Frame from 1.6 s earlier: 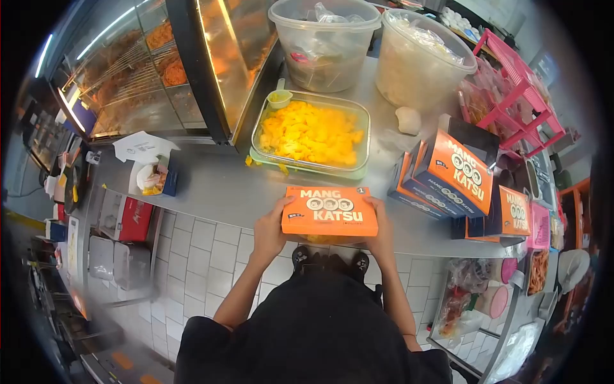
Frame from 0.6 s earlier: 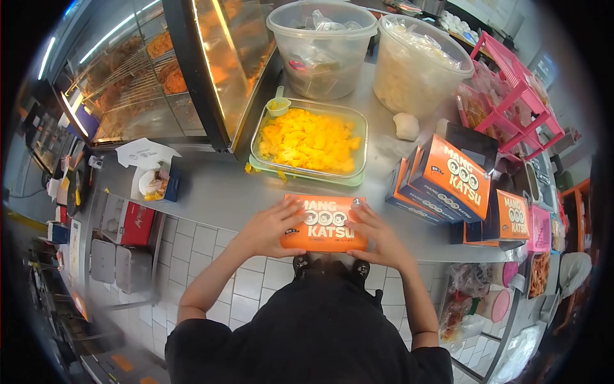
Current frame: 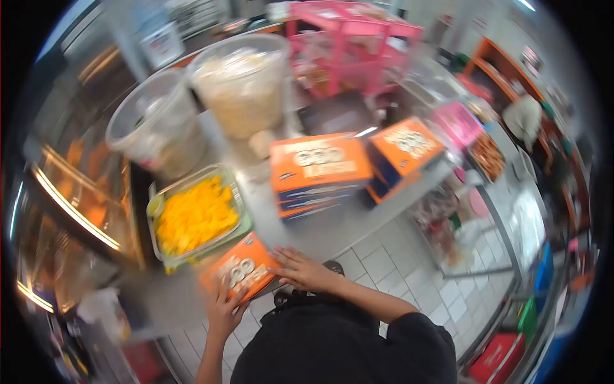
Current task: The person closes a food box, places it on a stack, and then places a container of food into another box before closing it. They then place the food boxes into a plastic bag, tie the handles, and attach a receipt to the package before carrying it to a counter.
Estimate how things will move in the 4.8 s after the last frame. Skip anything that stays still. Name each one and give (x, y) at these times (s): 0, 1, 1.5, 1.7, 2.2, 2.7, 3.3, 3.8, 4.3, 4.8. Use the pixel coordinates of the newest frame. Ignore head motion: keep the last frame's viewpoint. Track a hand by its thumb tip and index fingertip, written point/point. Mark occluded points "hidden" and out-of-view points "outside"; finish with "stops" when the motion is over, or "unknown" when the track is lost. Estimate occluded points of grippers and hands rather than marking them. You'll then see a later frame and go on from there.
orange Mang Katsu food box: (240, 270) (320, 241) (331, 233) (329, 232) (323, 235) (279, 252) (226, 268) (226, 268) hidden hidden
orange Mang Katsu food box: (110, 315) (110, 315) (110, 315) (110, 315) (110, 315) (110, 315) (110, 315) (144, 326) (219, 258) (214, 263)
left hand: (249, 309)/(248, 291) (314, 281)/(315, 263) (320, 272)/(322, 254) (317, 268)/(322, 251) (316, 268)/(321, 236) (273, 282)/(270, 247) (99, 330)/(98, 336) (141, 348)/(149, 352) (207, 285)/(199, 277) (171, 259)/(162, 261)
right hand: (288, 277)/(275, 263) (450, 139)/(446, 145) (444, 157)/(445, 157) (450, 156)/(449, 156) (324, 263)/(320, 254) (284, 277)/(275, 268) (168, 321)/(160, 301) (160, 311)/(161, 304) (265, 240)/(267, 230) (245, 219)/(248, 209)

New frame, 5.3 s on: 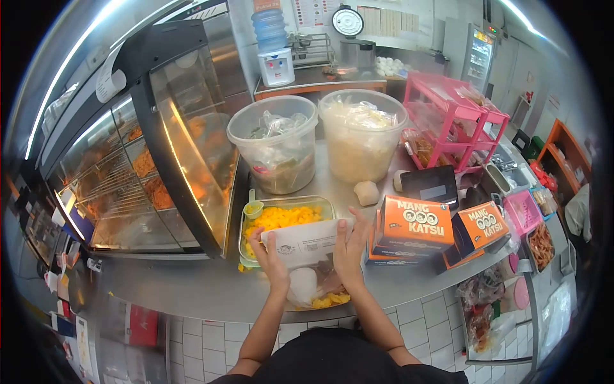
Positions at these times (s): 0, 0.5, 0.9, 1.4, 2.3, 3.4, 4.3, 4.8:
orange Mang Katsu food box: (313, 271) (320, 280) (320, 279) (319, 280) (323, 284) (338, 278) stops
left hand: (272, 238)/(266, 227) (266, 264)/(273, 253) (277, 288)/(280, 271) (294, 292)/(282, 275) (309, 313)/(305, 280) (321, 308)/(321, 290) unknown
right hand: (351, 221)/(354, 217) (361, 250)/(353, 236) (361, 272)/(355, 253) (354, 280)/(358, 257) (346, 306)/(334, 281) (504, 230)/(505, 238) unknown

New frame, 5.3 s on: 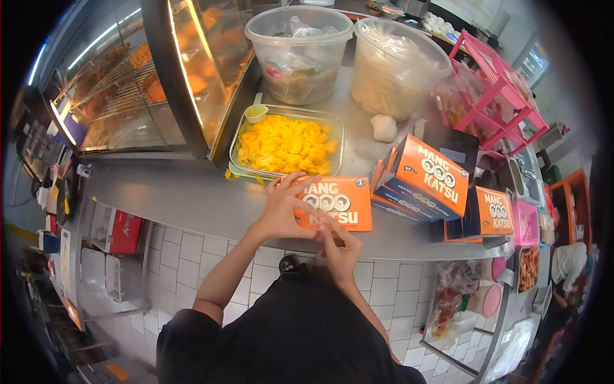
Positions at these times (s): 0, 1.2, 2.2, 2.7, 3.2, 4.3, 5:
orange Mang Katsu food box: (332, 204) hidden hidden hidden hidden (354, 225) (354, 225)
clear plastic bag: hidden (518, 354) (523, 347) (515, 356) (520, 354) (451, 346) (517, 353)

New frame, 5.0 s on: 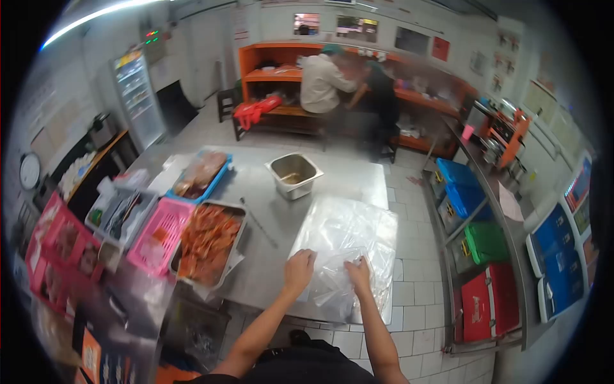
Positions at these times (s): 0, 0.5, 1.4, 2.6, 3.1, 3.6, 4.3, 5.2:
clear plastic bag: (332, 274) (347, 239) (340, 246) (345, 265) (349, 280) (163, 356) outside hidden
left hand: (316, 259)/(313, 252) (322, 227)/(322, 234) (332, 259)/(333, 245) (325, 259)/(332, 244) (299, 300)/(293, 280) (196, 381)/(193, 375) outside unknown
right hand: (343, 264)/(349, 258) (344, 206)/(353, 204) (338, 279)/(347, 266) (370, 285)/(362, 297) (416, 250)/(408, 268) outside outside unknown

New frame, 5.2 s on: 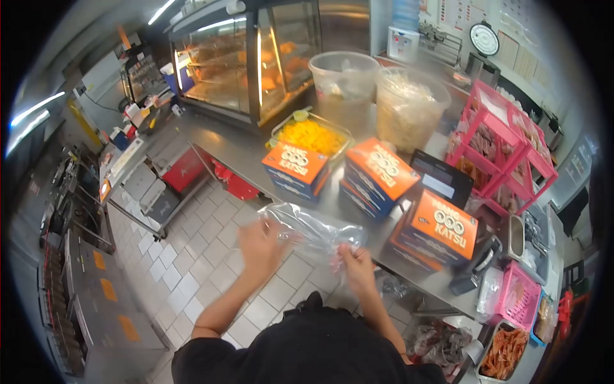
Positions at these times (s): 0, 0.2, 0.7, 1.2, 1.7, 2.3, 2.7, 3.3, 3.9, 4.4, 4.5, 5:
orange Mang Katsu food box: (296, 164) (296, 164) (296, 164) (296, 164) (296, 164) (296, 164) (296, 164) (296, 164) (296, 164) (296, 164) (296, 164) (295, 201)
clear plastic bag: (309, 230) (294, 245) (246, 247) (251, 260) (208, 251) (198, 166) (211, 133) (223, 139) (245, 151) (227, 132) stops
left hand: (296, 235)/(277, 226) (309, 269)/(288, 259) (188, 261)/(186, 257) (281, 307)/(280, 314) (169, 298)/(167, 295) (169, 181)/(171, 172) (184, 144)/(180, 134) (214, 149)/(215, 130) (224, 151)/(238, 141) (221, 162)/(239, 160) (252, 177)/(269, 180) (280, 191)/(288, 190)
right hand: (333, 254)/(329, 253) (290, 259)/(288, 254) (328, 241)/(336, 250) (330, 266)/(330, 263) (262, 194)/(263, 194) (258, 119)/(247, 103) (238, 124)/(237, 114) (241, 134)/(243, 129) (259, 172)/(258, 150) (307, 162)/(322, 145) (317, 160)/(333, 157) (295, 209)/(305, 214)

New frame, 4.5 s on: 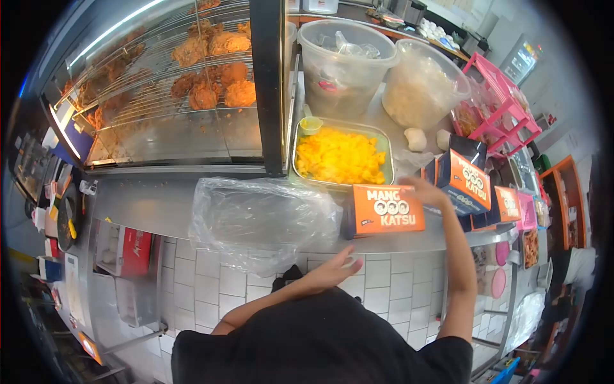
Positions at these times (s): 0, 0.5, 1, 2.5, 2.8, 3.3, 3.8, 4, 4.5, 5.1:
orange Mang Katsu food box: (349, 221) (364, 240) (301, 241) (300, 229) (308, 234) (322, 243) (338, 253) (344, 257) stops
orange Mang Katsu food box: (387, 209) (391, 246) (350, 229) (328, 211) (328, 215) (327, 215) (327, 214) (327, 214) (327, 214) (338, 209)
clear plastic bag: (266, 221) (266, 221) (266, 221) (274, 246) (263, 240) (282, 225) (269, 217) (277, 223) (277, 228) (269, 235)
left hand: (359, 263)/(355, 245) (388, 253)/(359, 234) (308, 291)/(285, 234) (254, 277)/(252, 253) (235, 255)/(229, 233) (276, 231)/(267, 205) (280, 237)/(281, 206) (278, 244)/(276, 205) (294, 250)/(288, 221) (324, 230)/(312, 210)
right hand: (402, 192)/(401, 176) (403, 257)/(394, 249) (383, 235)/(364, 219) (343, 223)/(336, 207) (343, 223)/(340, 208) (299, 230)/(307, 202) (270, 225)/(291, 206) (276, 223)/(301, 205) (385, 280)/(372, 240) (458, 203)/(456, 154)

